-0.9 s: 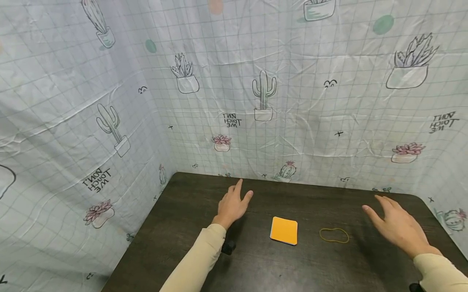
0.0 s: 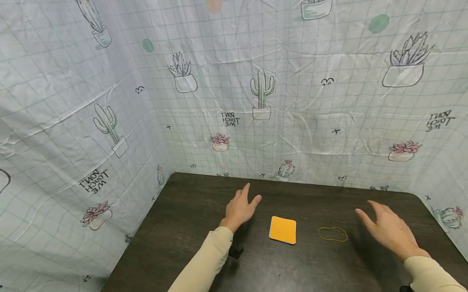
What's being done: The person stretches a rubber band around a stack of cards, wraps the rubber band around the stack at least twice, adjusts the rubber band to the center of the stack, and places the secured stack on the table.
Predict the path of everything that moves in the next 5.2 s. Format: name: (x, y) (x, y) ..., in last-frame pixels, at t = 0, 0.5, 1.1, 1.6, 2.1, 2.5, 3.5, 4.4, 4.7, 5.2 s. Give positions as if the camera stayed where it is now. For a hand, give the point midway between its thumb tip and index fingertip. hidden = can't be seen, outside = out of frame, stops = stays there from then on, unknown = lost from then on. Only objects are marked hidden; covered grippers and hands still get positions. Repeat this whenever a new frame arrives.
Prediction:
left hand: (262, 189) (268, 192) (275, 201) (279, 210) (284, 219) (285, 219) (286, 221) (286, 222) (288, 223) (292, 223)
right hand: (369, 204) (366, 208) (364, 211) (362, 213) (360, 214) (355, 215) (351, 220) (350, 230) stops

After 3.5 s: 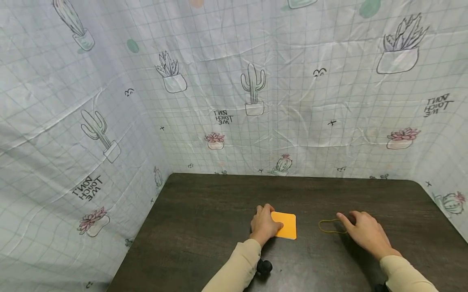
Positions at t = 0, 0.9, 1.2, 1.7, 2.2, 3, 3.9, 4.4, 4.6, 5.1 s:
thin yellow rubber band: (333, 226) (333, 226) (333, 226) (333, 226) (333, 226) (332, 226) (327, 221) (320, 222) (319, 221) (323, 212)
right hand: (351, 213) (350, 223) (351, 224) (351, 224) (350, 224) (349, 223) (341, 220) (333, 215) (332, 213) (330, 205)

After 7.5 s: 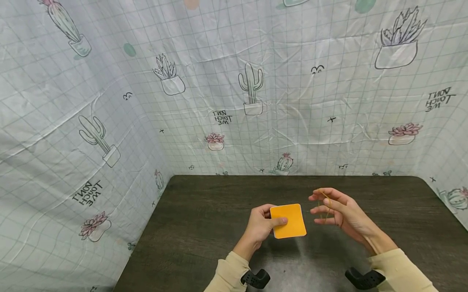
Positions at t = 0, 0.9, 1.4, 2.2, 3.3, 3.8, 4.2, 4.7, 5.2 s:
stack of orange square cards: (288, 221) (289, 220) (289, 221) (290, 219) (288, 216) (285, 213) (283, 210) (283, 207) (281, 203)
thin yellow rubber band: (326, 207) (319, 211) (315, 208) (301, 216) (297, 220) (293, 220) stops
left hand: (293, 215) (293, 213) (294, 214) (294, 212) (292, 209) (290, 207) (286, 204) (287, 201) (285, 197)
right hand: (325, 196) (315, 198) (310, 196) (302, 203) (298, 209) (297, 213) (295, 217) (295, 223) (294, 233)

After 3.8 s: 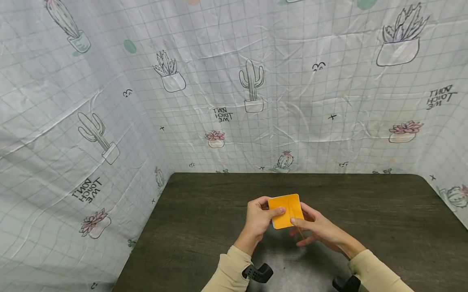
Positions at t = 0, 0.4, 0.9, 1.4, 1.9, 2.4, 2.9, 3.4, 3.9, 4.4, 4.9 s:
stack of orange square cards: (286, 211) (283, 208) (284, 205) (282, 201) (281, 197) (279, 195) (279, 195) (281, 195) (281, 194) (279, 189) (276, 186)
thin yellow rubber band: (293, 218) (291, 218) (292, 220) (291, 216) (288, 213) (284, 210) (285, 211) (285, 213) (285, 211) (286, 213) (282, 213)
left hand: (290, 204) (287, 202) (287, 199) (285, 195) (284, 191) (281, 189) (282, 189) (283, 190) (284, 189) (282, 184) (278, 181)
right hand: (297, 210) (296, 214) (295, 221) (294, 231) (292, 240) (288, 243) (284, 240) (286, 239) (287, 233) (298, 219) (306, 206)

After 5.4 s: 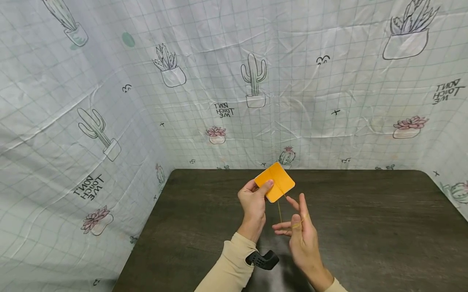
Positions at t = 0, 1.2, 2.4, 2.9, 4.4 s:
stack of orange square cards: (275, 182) (285, 191) (287, 196) (288, 197) (289, 200)
thin yellow rubber band: (279, 206) (287, 205) (288, 201) (290, 200) (295, 200)
left hand: (277, 177) (288, 185) (291, 189) (292, 190) (294, 192)
right hand: (306, 203) (304, 200) (303, 195) (302, 193) (303, 191)

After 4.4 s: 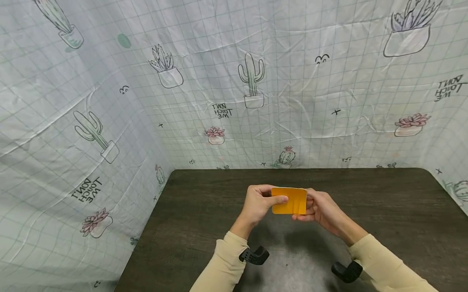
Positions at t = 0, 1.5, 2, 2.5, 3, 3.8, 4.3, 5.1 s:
stack of orange square cards: (289, 201) (291, 198) (287, 197) (289, 199) (281, 191) (281, 189) (283, 192) (284, 195)
thin yellow rubber band: (295, 202) (293, 198) (289, 197) (292, 201) (283, 192) (282, 191) (282, 193) (284, 196)
left hand: (293, 193) (296, 189) (292, 188) (293, 191) (285, 184) (285, 183) (286, 185) (288, 189)
right hand: (302, 192) (295, 183) (297, 181) (294, 185) (297, 204) (292, 206) (289, 208) (295, 204)

